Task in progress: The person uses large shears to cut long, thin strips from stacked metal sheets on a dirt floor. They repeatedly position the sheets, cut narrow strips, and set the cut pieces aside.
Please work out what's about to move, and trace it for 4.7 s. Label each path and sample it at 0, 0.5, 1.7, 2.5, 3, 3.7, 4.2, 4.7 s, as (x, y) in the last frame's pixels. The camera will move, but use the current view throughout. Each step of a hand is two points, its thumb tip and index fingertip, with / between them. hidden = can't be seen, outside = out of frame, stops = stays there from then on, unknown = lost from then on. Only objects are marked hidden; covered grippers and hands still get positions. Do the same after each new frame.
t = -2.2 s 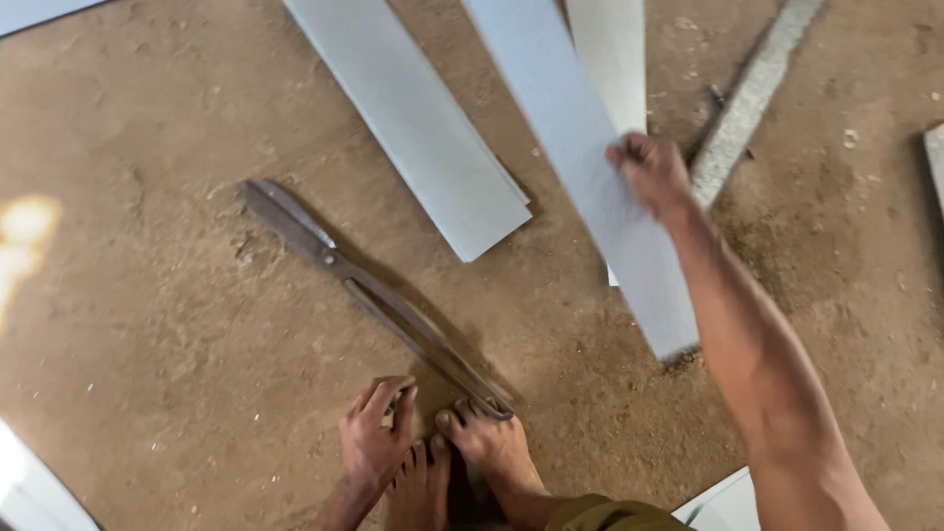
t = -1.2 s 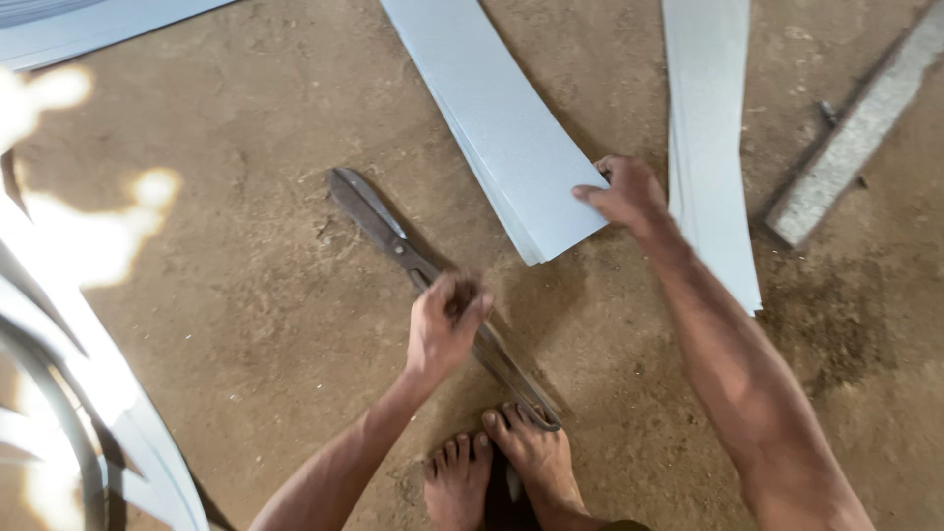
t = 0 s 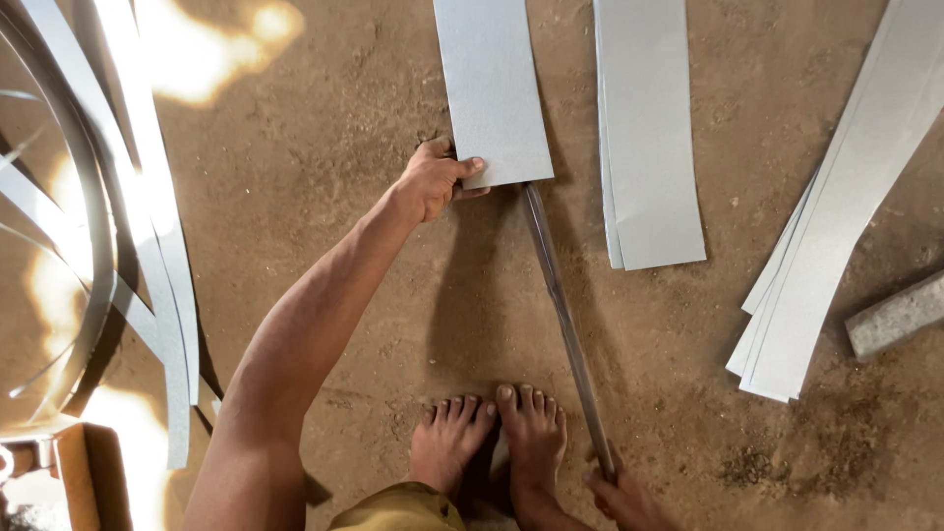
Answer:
large metal shears: (558, 295) (556, 305) (558, 311) (553, 298) (546, 303) (549, 313) (553, 327) (552, 324)
long metal sheet: (494, 81) (535, 127) (551, 209) (541, 161) (537, 166) (539, 183) (543, 199) (543, 219)
left hand: (483, 157)/(479, 149) (518, 201)/(518, 183) (512, 205)/(512, 201) (511, 205)/(511, 188) (510, 209)/(507, 198) (522, 264)/(519, 260) (518, 246)/(516, 241) (534, 296)/(528, 297)
right hand: (583, 473)/(589, 452) (583, 462)/(579, 451) (581, 464)/(582, 446) (579, 451)/(580, 455) (577, 458)/(579, 466) (574, 456)/(577, 461) (578, 468)/(581, 472) (586, 470)/(592, 452)

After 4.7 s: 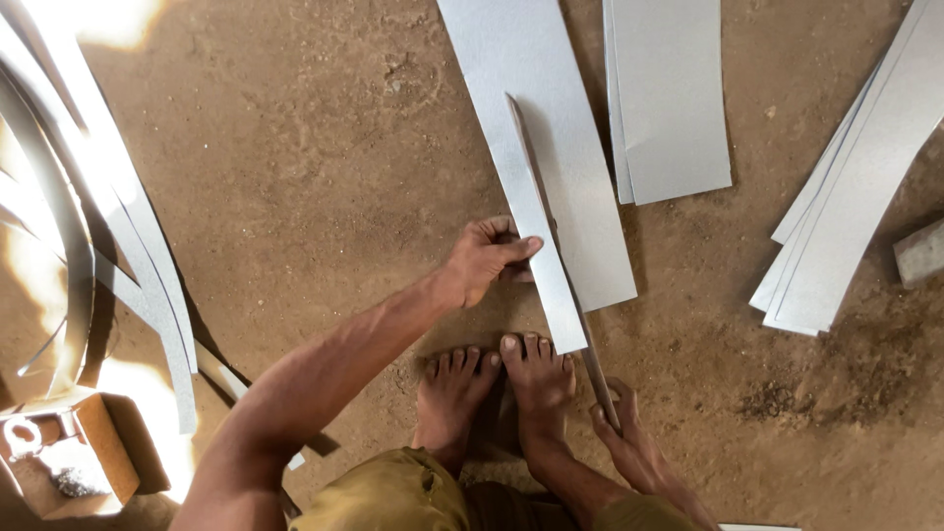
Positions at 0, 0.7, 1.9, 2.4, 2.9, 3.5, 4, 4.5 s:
large metal shears: (561, 263) (556, 246) (560, 250) (543, 200) (538, 202) (518, 159) (523, 165) hidden
long metal sheet: (541, 148) (558, 157) (565, 150) (562, 138) (520, 127) stops
left hand: (535, 237)/(529, 237) (550, 281)/(540, 282) (538, 241)/(529, 248) (535, 241)/(529, 245) (534, 243)/(536, 235) (525, 232)/(530, 225) (521, 224)/(527, 219) (523, 230)/(528, 228)
right hand: (598, 409)/(604, 390) (598, 405)/(602, 383) (606, 390)/(603, 391) (593, 365)/(605, 337) (586, 362)/(591, 374) (560, 320)/(570, 308) (552, 270)/(561, 266) (563, 257)/(548, 267)

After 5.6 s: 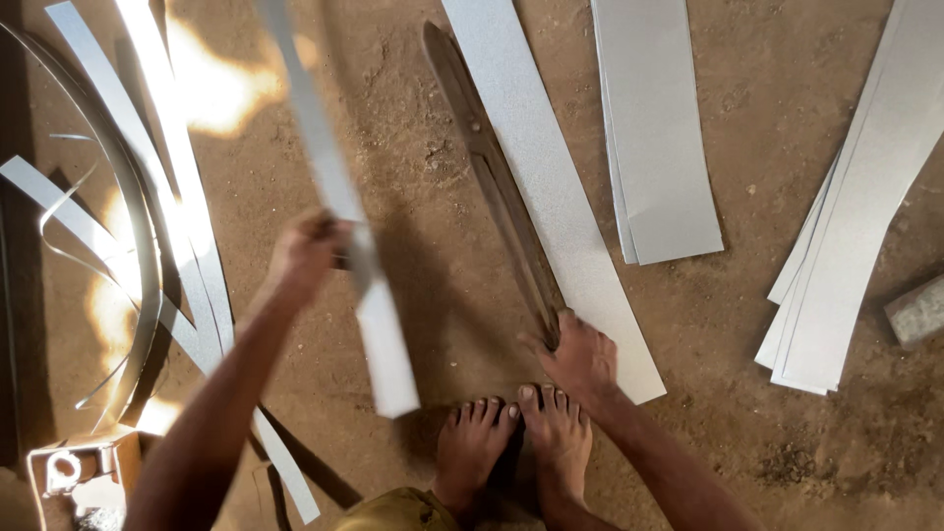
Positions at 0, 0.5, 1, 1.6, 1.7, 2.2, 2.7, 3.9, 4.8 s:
large metal shears: (499, 192) (491, 187) (491, 187) (491, 187) (491, 187) (439, 95) (539, 244) (583, 317) (572, 325)
long metal sheet: (549, 184) (549, 197) (900, 213) (867, 224) stops
narrow metal strip: (339, 207) (168, 242) hidden hidden hidden (212, 252) stops
long metal sheet: (656, 130) (656, 130) (656, 130) (696, 129) (693, 140) (517, 135) (507, 84) (552, 167) (548, 149)
left hand: (408, 262)/(414, 261) (484, 421)/(485, 403) (345, 271)/(329, 240) (498, 298)/(497, 280) (508, 274)/(509, 259) (493, 260)/(496, 244) (489, 140)/(489, 132) (531, 223)/(530, 193) (528, 226)/(525, 201)
right hand: (534, 327)/(564, 323) (606, 319)/(639, 298) (873, 296)/(932, 292) (679, 209)/(740, 167) (679, 197)/(709, 176) (554, 312)/(565, 282) (593, 371)/(604, 360) (618, 482)/(616, 465) (610, 475)/(620, 500)

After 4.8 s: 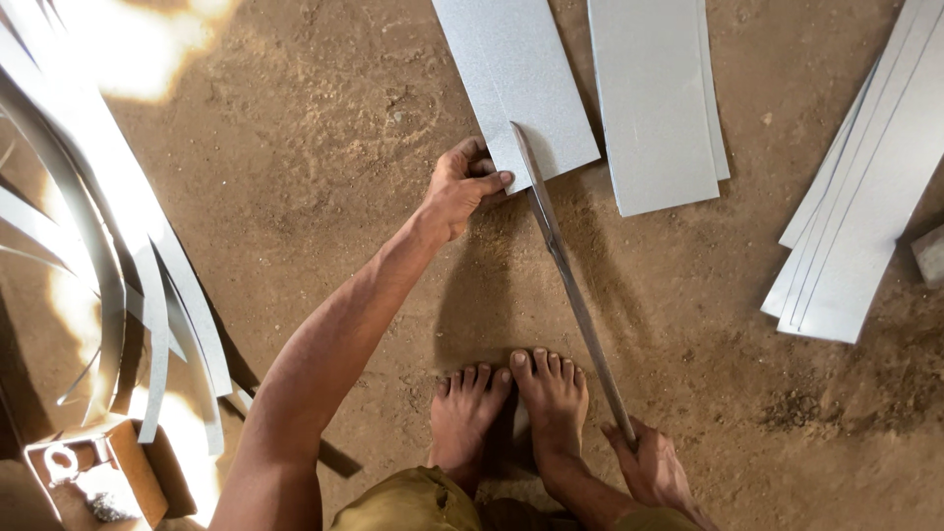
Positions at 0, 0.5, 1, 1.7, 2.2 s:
long metal sheet: (519, 86) (526, 121) (525, 122) (534, 150) (545, 173)
left hand: (511, 175)/(507, 146) (532, 234)/(520, 227) (525, 211)/(518, 202) (532, 214)/(524, 218) (529, 212)/(526, 210)
right hand: (609, 426)/(620, 447) (615, 429)/(621, 411) (611, 427)/(618, 433) stops

